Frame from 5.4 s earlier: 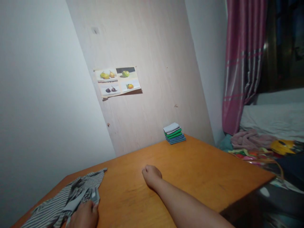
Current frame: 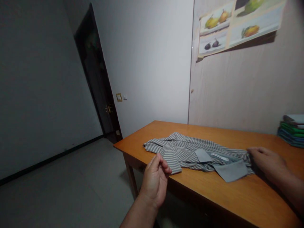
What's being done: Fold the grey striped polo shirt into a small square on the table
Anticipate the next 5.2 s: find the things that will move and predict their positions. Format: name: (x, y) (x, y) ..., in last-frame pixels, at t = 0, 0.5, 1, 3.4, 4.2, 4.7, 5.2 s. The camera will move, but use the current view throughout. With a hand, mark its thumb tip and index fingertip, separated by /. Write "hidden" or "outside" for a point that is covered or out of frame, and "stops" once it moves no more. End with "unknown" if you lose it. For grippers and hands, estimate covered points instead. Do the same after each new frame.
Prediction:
grey striped polo shirt: (197, 156) (190, 153) (183, 151) (183, 150) (226, 110) (270, 189) (214, 141)
left hand: (160, 153)/(162, 162) (168, 152)/(167, 155) (169, 152)/(167, 149) (174, 143)/(171, 143) (182, 89)/(184, 84) (204, 159)/(198, 169) (193, 136)/(189, 136)
right hand: (249, 149)/(248, 153) (250, 148)/(247, 150) (232, 148)/(233, 153) (238, 155)/(241, 155) outside outside (274, 145)/(265, 142)

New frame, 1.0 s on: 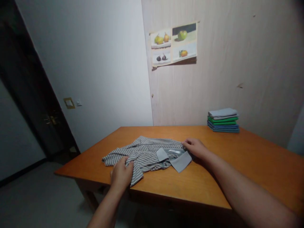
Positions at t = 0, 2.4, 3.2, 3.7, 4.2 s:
grey striped polo shirt: (147, 156) (146, 156) (164, 116) (194, 176) (169, 140)
left hand: (132, 161)/(131, 159) (134, 151)/(132, 152) (125, 98)/(129, 92) (149, 166)/(146, 178) (152, 140)/(150, 141)
right hand: (183, 143)/(185, 147) (187, 148)/(189, 148) (242, 80)/(244, 80) (230, 124)/(229, 125) (203, 136)/(199, 135)

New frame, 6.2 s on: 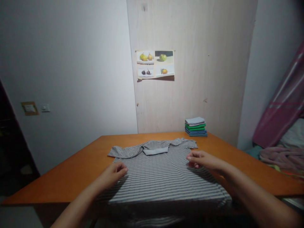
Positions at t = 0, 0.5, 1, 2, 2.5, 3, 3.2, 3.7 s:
grey striped polo shirt: (159, 176) (158, 176) (159, 165) (154, 167) (151, 167) stops
left hand: (129, 169)/(126, 174) (140, 157)/(143, 149) (143, 143)/(144, 144) unknown
right hand: (187, 158)/(189, 162) (174, 154)/(168, 146) (166, 143)/(163, 142) (163, 148)/(163, 148) stops

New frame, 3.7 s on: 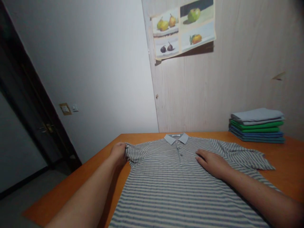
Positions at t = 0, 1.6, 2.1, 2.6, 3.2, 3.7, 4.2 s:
grey striped polo shirt: (181, 182) (197, 186) (193, 183) (193, 180) (188, 184) stops
left hand: (131, 140)/(130, 141) (160, 159)/(159, 158) (160, 159)/(160, 158) (159, 159)/(160, 159) (160, 159)/(160, 160) (165, 162)/(161, 160) (165, 162)/(161, 163)
right hand: (198, 158)/(196, 156) (239, 138)/(240, 143) (253, 152)/(259, 154) (232, 138)/(234, 139) (222, 148)/(223, 151) (209, 161)/(208, 159) unknown

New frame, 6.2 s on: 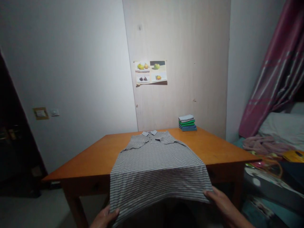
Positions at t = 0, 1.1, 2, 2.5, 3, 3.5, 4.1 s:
grey striped polo shirt: (157, 166) (151, 145) (151, 138) stops
left hand: (119, 207)/(124, 203) (114, 152)/(112, 143) (128, 134)/(127, 131) (130, 131)/(128, 128) (139, 135)/(138, 133) (139, 139)/(135, 137) (131, 149)/(132, 147)
right hand: (205, 190)/(200, 188) (189, 138)/(189, 133) (172, 124)/(171, 123) (170, 123)/(170, 123) (165, 130)/(164, 132) (163, 134)/(165, 133) (176, 141)/(176, 141)

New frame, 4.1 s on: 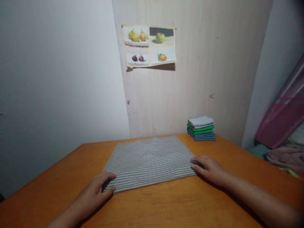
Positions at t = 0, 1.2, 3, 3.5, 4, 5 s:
grey striped polo shirt: (151, 161) (152, 188) (174, 171) (175, 159) (175, 153) (154, 162)
left hand: (114, 186)/(116, 178) outside unknown
right hand: (193, 166)/(190, 162) (228, 204)/(223, 205) (160, 126)/(160, 128) (161, 104)/(161, 103) (182, 92)/(181, 90) (202, 99)/(202, 96)

